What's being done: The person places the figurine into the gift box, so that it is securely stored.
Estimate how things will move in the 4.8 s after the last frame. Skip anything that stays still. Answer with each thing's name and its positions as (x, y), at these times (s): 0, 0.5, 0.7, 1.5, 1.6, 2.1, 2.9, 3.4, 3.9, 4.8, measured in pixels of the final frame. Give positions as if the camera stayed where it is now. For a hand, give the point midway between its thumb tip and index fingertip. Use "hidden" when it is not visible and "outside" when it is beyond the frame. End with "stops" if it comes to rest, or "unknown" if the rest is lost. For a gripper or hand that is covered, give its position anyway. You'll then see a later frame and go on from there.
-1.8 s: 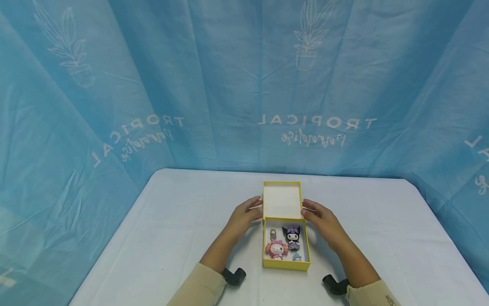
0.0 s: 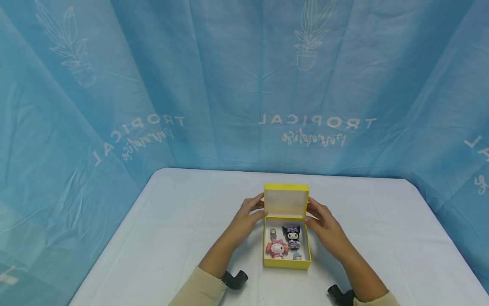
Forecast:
yellow gift box with hinged lid: (287, 226) (287, 230) (286, 231) (288, 237) (288, 237) (287, 237) (286, 236) (285, 230) stops
left hand: (258, 200) (257, 198) (257, 198) (260, 210) (260, 212) (260, 223) (264, 240) (262, 234) stops
right hand: (296, 206) (297, 206) (298, 207) (299, 213) (299, 215) (297, 225) (292, 241) (293, 236) stops

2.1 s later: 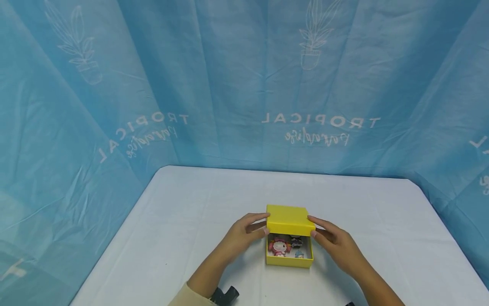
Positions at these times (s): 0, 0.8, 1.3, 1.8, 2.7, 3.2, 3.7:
yellow gift box with hinged lid: (290, 235) (288, 235) (287, 228) stops
left hand: (262, 221) (266, 238) (265, 232) (264, 229) (263, 231) (266, 225) (264, 218)
right hand: (299, 223) (295, 239) (295, 234) (295, 231) (295, 235) (294, 229) (293, 221)

